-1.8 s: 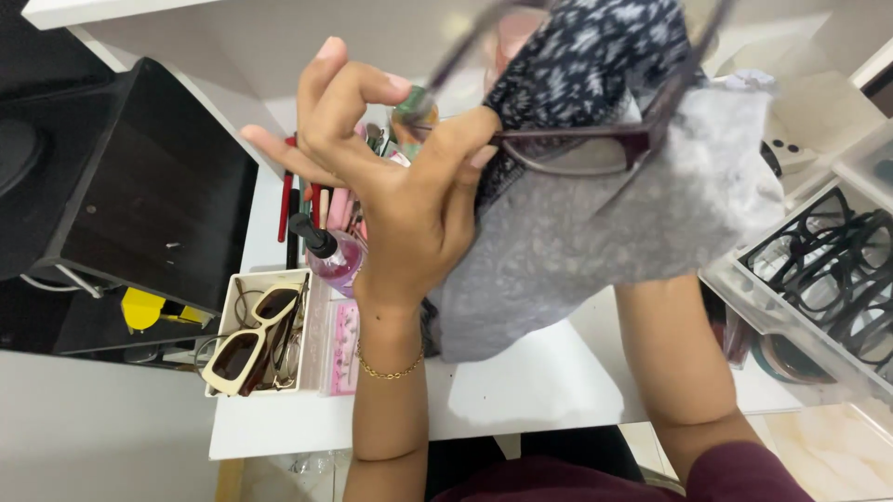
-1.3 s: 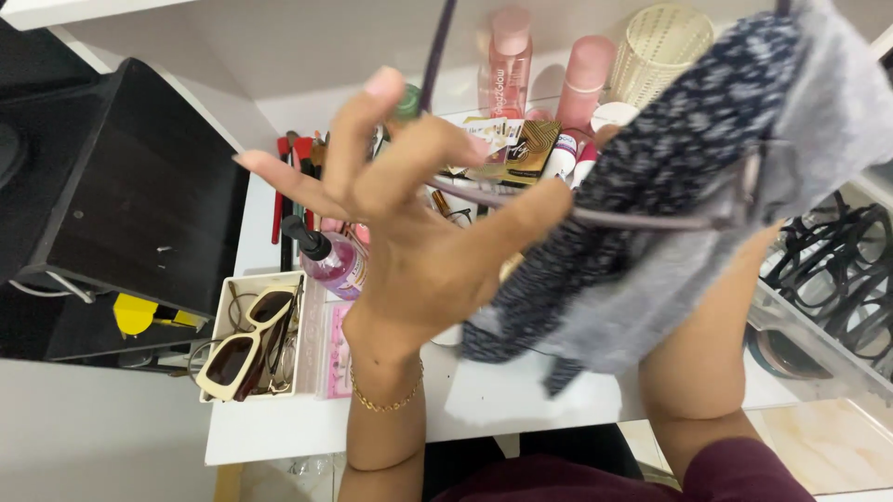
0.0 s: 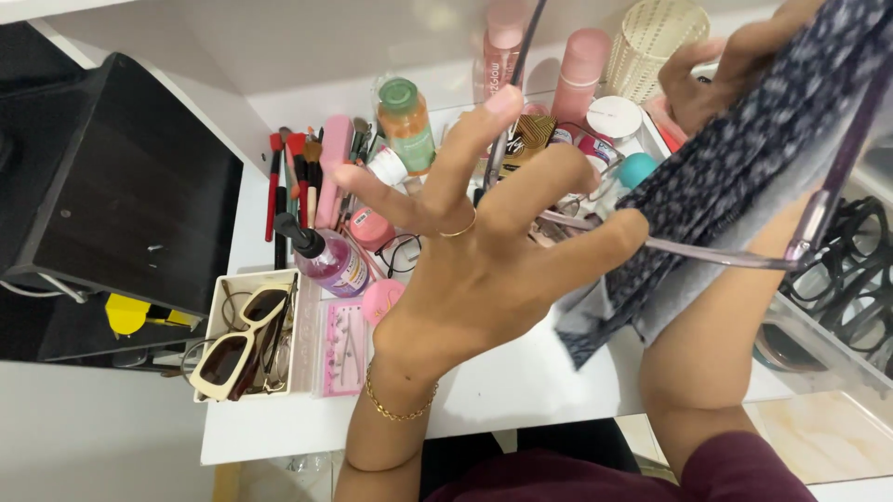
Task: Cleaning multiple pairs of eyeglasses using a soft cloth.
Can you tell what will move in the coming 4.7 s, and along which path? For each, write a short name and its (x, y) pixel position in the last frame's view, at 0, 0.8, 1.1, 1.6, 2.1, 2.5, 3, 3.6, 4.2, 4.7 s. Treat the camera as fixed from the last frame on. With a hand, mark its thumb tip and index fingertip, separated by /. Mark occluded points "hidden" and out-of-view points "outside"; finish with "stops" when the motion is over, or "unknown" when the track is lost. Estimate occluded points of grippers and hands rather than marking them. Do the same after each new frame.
purple-framed eyeglasses: (649, 240) (577, 144) (636, 205) (582, 142) (581, 159) (632, 220) (664, 235) (673, 266) (658, 258) (637, 239)
navy floral and grey cloth: (739, 174) (693, 195) (728, 172) (706, 176) (684, 180) (725, 174) (560, 129) (676, 115) (620, 109) (548, 132)
left hand: (584, 210)/(632, 234) (528, 131)/(555, 134) (568, 189)/(606, 206) (536, 155)/(561, 156) (529, 154)/(562, 161) (553, 205)/(604, 213) (600, 206)/(663, 214) (610, 237)/(656, 233) (590, 234)/(637, 226) (577, 224)/(619, 213)
right hand: (861, 87)/(829, 47) (776, 93)/(731, 83) (700, 174)/(668, 166) (759, 110)/(705, 103) (728, 113)/(676, 90) (832, 57)/(789, 46) (672, 62)/(629, 51) (817, 28)/(719, 42) (644, 64)/(645, 32) (546, 110)/(565, 18)

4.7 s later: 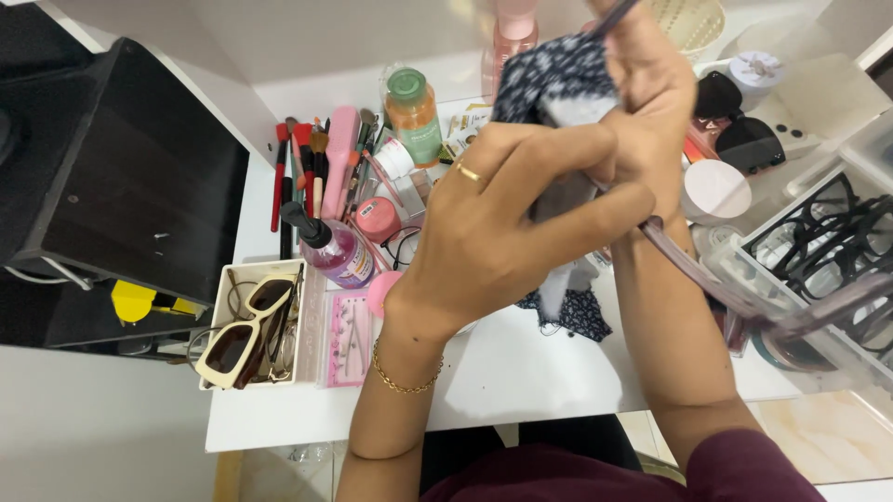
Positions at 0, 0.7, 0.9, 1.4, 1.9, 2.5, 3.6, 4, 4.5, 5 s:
purple-framed eyeglasses: (653, 230) (697, 237) (673, 220) (701, 250) (673, 215) (655, 220) (638, 200) (686, 228) (694, 244) (502, 80)
navy floral and grey cloth: (561, 119) (667, 107) (575, 98) (652, 96) (592, 93) (595, 99) (545, 152) (627, 118) (679, 103) (593, 173)
left hand: (590, 214)/(636, 203) (631, 217)/(687, 215) (610, 201)/(663, 196) (627, 226)/(688, 223) (611, 198)/(659, 185) (593, 204)/(642, 192) (596, 193)/(638, 170) (623, 209)/(675, 200) (627, 213)/(677, 211) (491, 107)/(485, 101)
right hand: (560, 96)/outside (766, 39)/(698, 15) (596, 65)/outside (762, 23)/(697, 8) (653, 56)/outside (648, 44)/outside (596, 74)/(536, 68) (698, 39)/(631, 7) outside/(711, 38) (677, 11)/(620, 38)

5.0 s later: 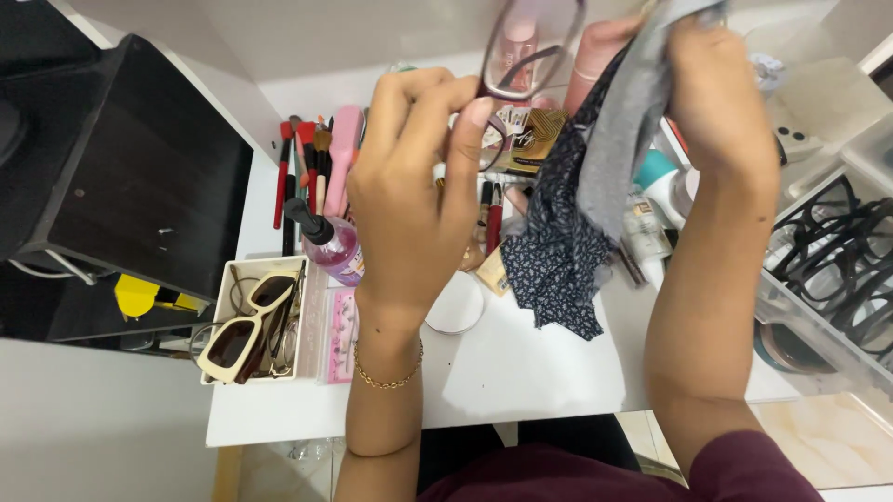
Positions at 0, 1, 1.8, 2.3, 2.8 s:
purple-framed eyeglasses: (502, 81) (556, 97) (547, 96) (604, 114) (597, 105)
navy floral and grey cloth: (593, 174) (635, 122) (610, 124) (693, 145) (682, 144)
left hand: (491, 108)/(485, 102) (571, 130)/(565, 116) (552, 124)/(539, 100) (604, 138)/(592, 116) (605, 131)/(594, 110)
right hand: (677, 13)/(621, 39) (687, 71)/(704, 31) (659, 71)/(700, 8) (648, 83)/(719, 10) (688, 86)/(688, 52)

